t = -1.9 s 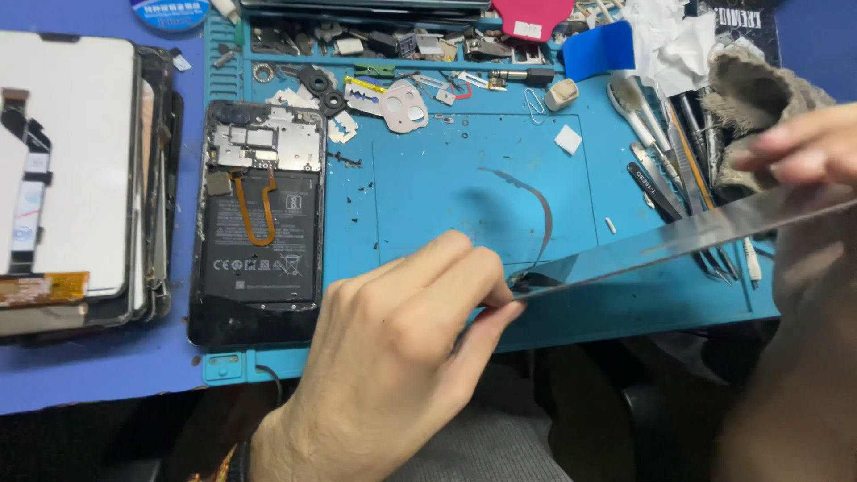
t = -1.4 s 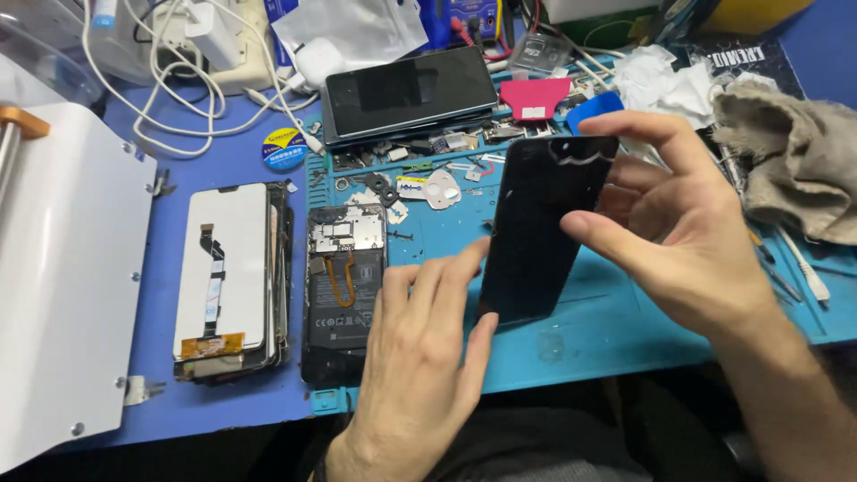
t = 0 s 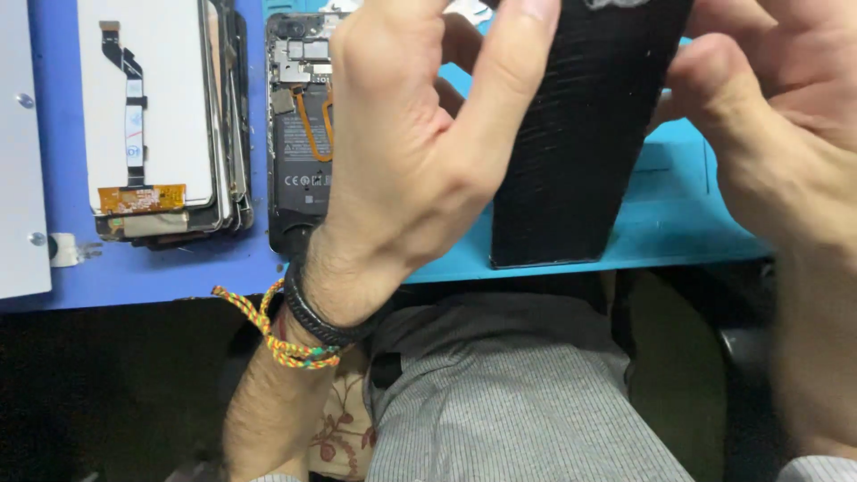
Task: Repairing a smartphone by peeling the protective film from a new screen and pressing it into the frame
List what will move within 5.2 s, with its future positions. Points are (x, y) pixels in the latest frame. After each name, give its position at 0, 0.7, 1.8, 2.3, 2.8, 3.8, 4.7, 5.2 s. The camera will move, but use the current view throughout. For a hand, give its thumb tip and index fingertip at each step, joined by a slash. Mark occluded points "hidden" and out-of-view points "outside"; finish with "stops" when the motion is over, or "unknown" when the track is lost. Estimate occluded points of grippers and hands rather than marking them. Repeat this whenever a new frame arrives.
black smartphone screen panel: (578, 114) (575, 119) (585, 128) (587, 135) (583, 139) (583, 134) stops
left hand: outside/(521, 19) outside outside outside outside/(544, 7) outside/(558, 10) outside/(552, 6) outside
right hand: (695, 59)/outside outside outside outside/(607, 4) (591, 8)/(597, 3) (601, 3)/(606, 10) (563, 6)/outside outside/(623, 2)

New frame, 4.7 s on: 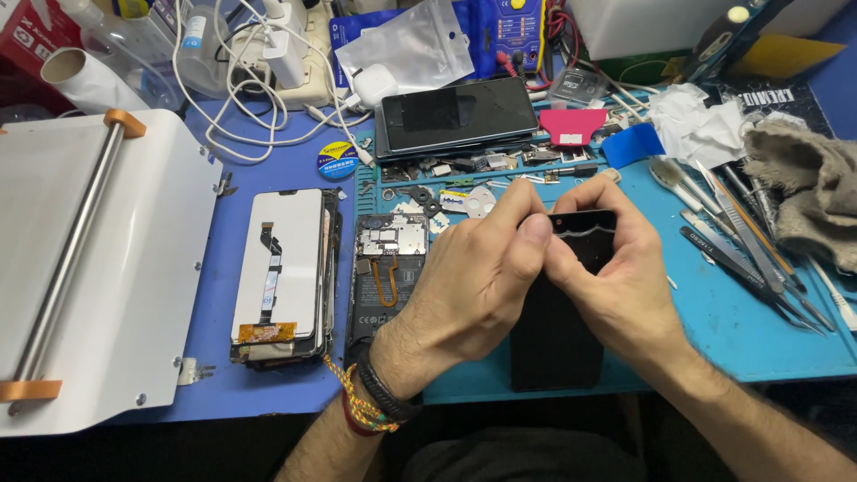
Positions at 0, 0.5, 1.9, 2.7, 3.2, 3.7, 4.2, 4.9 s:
left hand: (542, 225)/(531, 239) (538, 232)/(545, 228) (563, 226)/(543, 245) (558, 235)/(543, 243) (541, 230)/(540, 238) (546, 231)/(546, 250) (542, 230)/(541, 235) (526, 212)/(522, 236)
right hand: (539, 234)/(562, 227) (575, 217)/(571, 233) (542, 231)/(567, 230) (542, 230)/(566, 229) (570, 252)/(570, 229) (543, 232)/(573, 234) (564, 244)/(569, 230) (545, 231)/(564, 228)

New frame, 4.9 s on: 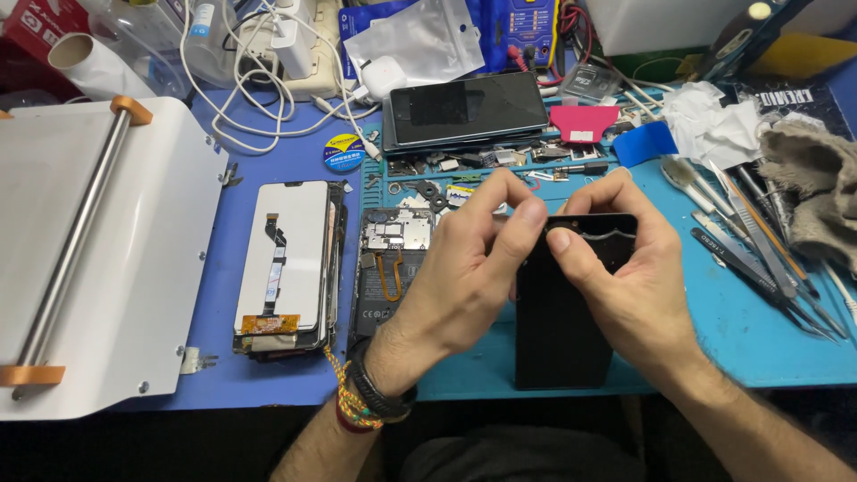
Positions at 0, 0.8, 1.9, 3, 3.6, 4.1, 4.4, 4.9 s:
left hand: (538, 209)/(532, 233) (550, 221)/(521, 265) (554, 224)/(527, 254) (542, 228)/(530, 251) (544, 219)/(526, 255) (539, 232)/(534, 255) (563, 224)/(529, 259) (549, 238)/(537, 254)
right hand: (555, 229)/(574, 227) (555, 254)/(570, 233) (552, 249)/(568, 229) (554, 252)/(568, 232) (551, 253)/(568, 232) (553, 255)/(570, 234) (555, 248)/(570, 231) (557, 254)/(573, 228)

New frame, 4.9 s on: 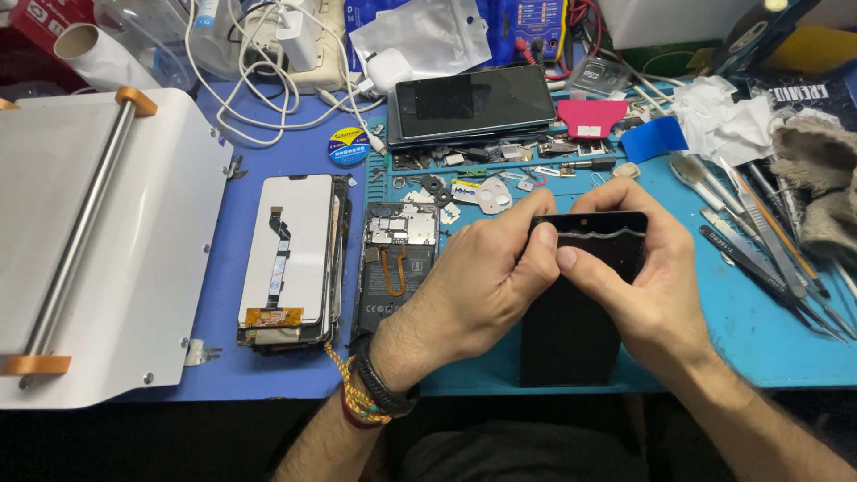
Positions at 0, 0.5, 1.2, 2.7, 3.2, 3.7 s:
black smartphone screen panel: (573, 300) (576, 299) (569, 301) (556, 312) (562, 322) (565, 311)
left hand: (556, 234)/(543, 250) (541, 235)/(540, 245) (534, 211)/(522, 262) (539, 240)/(525, 235) (553, 253)/(537, 245) (523, 263)/(541, 258)
right hand: (563, 251)/(579, 224) (608, 256)/(580, 226) (551, 221)/(569, 214) unknown

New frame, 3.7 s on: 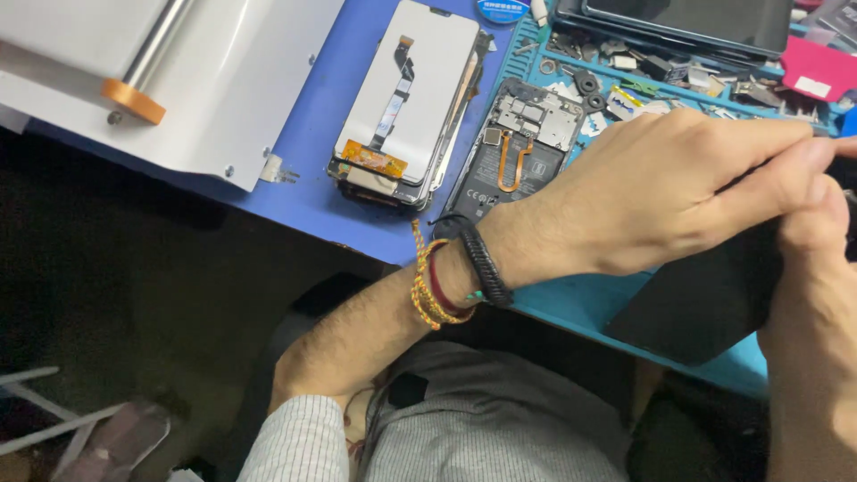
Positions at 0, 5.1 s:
left hand: (817, 177)/(776, 192) (799, 124)/(762, 126)

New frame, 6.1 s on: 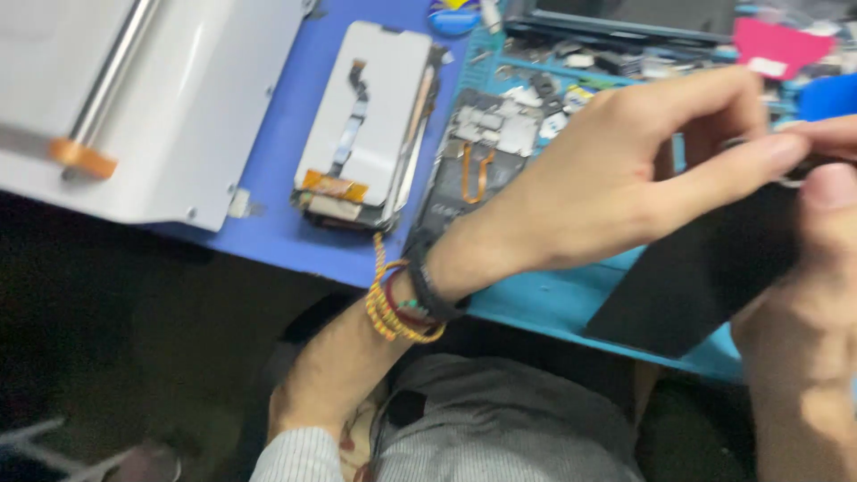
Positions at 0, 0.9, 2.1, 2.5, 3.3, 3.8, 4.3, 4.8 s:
black smartphone screen panel: (714, 257) (749, 250) (742, 253) (753, 253) (739, 253) (757, 250) (741, 249) (749, 248)
left hand: (788, 153)/(746, 173) (821, 124)/(717, 171) (787, 126)/(713, 164) (753, 136)/(725, 159) (758, 150)/(740, 168) (769, 118)/(710, 163) (749, 140)/(709, 159) (802, 120)/(719, 162)
right hand: (838, 180)/(812, 140) (750, 170)/(778, 157) (766, 163)/(780, 144) (793, 142)/(773, 148) (770, 166)/(781, 149) (792, 161)/(833, 139) (789, 165)/(821, 140) (792, 166)/(833, 143)

